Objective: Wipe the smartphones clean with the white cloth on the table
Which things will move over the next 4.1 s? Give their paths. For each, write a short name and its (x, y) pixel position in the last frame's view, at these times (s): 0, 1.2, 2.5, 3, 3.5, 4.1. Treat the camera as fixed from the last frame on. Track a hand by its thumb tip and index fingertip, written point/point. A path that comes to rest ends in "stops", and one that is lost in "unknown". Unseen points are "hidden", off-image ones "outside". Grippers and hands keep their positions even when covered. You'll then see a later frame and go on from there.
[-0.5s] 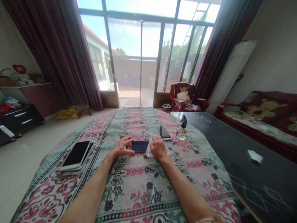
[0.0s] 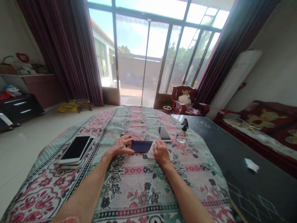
right hand: (156, 144)/(155, 141) (153, 146)/(152, 145) (154, 146)/(152, 147) (151, 138)/(150, 141) (152, 142)/(150, 143) (143, 139)/(143, 142)

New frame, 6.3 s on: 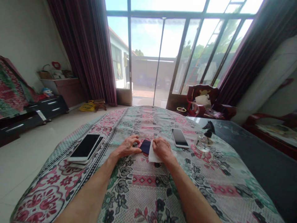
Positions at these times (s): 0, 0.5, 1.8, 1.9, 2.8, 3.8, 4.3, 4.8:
dark blue smartphone: (149, 149) (151, 158) (153, 160) (153, 160) (153, 160) (154, 161) stops
left hand: (140, 151)/(140, 144) (140, 145)/(141, 143) (143, 146)/(144, 142) (143, 146)/(144, 141) (145, 148)/(148, 140) (145, 150)/(148, 142) stops
right hand: (154, 142)/(154, 145) (154, 139)/(152, 140) (150, 143)/(146, 142) (148, 144)/(144, 144) (152, 145)/(148, 145) (156, 146)/(153, 145) (150, 146)/(147, 147) (157, 145)/(156, 147)

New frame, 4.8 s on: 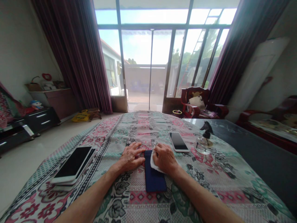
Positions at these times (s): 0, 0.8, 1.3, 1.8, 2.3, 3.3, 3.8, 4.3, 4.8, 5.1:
dark blue smartphone: (155, 172) (155, 171) (155, 171) (155, 172) (155, 172) (156, 172) (156, 172) (151, 164) (149, 159) (148, 160)
white cloth: (155, 162) (157, 160) (157, 160) (157, 160) (157, 161) (162, 165) (160, 161) (155, 155) (153, 151) (152, 152)
left hand: (143, 159)/(145, 151) (143, 158)/(146, 149) (145, 164)/(145, 150) (144, 163)/(146, 150) (145, 165)/(147, 151) (146, 165)/(147, 151) (149, 193)/(148, 152) (144, 184)/(144, 149) (143, 176)/(143, 143) (140, 176)/(143, 143)
right hand: (156, 152)/(155, 154) (157, 150)/(155, 151) (157, 149)/(156, 150) (158, 150)/(156, 150) (158, 150)/(157, 151) (161, 155)/(158, 156) (159, 151)/(158, 151) (156, 146)/(156, 146) (154, 144)/(152, 143) (154, 144)/(152, 144)

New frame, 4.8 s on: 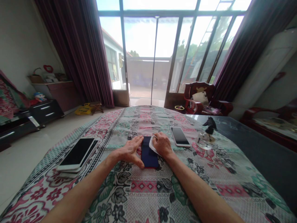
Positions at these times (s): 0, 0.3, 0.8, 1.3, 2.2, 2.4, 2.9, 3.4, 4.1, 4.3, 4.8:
white cloth: (154, 145) (153, 145) (154, 149) (153, 145) (155, 145) (156, 147) (158, 154) (158, 155) (151, 155) (153, 154) (153, 152)
right hand: (155, 138)/(153, 137) (155, 138)/(153, 137) (155, 141)/(154, 142) (154, 137)/(153, 139) (155, 138)/(152, 140) (155, 141)/(153, 143) (157, 146)/(155, 149) (156, 147)/(154, 149) (150, 147)/(144, 146) (155, 144)/(151, 144) (155, 144)/(151, 142)

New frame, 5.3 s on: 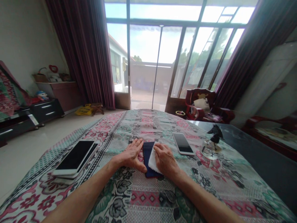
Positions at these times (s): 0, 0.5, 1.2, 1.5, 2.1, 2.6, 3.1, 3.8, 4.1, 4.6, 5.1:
right hand: (156, 152)/(152, 149) (153, 154)/(148, 149) (154, 153)/(149, 148) (155, 151)/(151, 147) (152, 153)/(145, 151) (154, 152)/(147, 152) (151, 153)/(144, 153) (158, 150)/(153, 147) (151, 153)/(146, 151) (159, 151)/(154, 148) (151, 152)/(146, 150)

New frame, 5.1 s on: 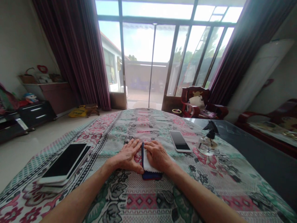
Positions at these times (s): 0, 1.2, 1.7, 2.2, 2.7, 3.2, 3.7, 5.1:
white cloth: (149, 162) (157, 178) (154, 182) (158, 189) (160, 201) (162, 189) (160, 179) (162, 169)
right hand: (148, 152)/(142, 150) (147, 167)/(142, 167) (143, 168)/(137, 166) (148, 173)/(139, 170) (149, 182)/(141, 180) (158, 172)/(152, 173) (157, 167)/(151, 162) (162, 159)/(157, 153)

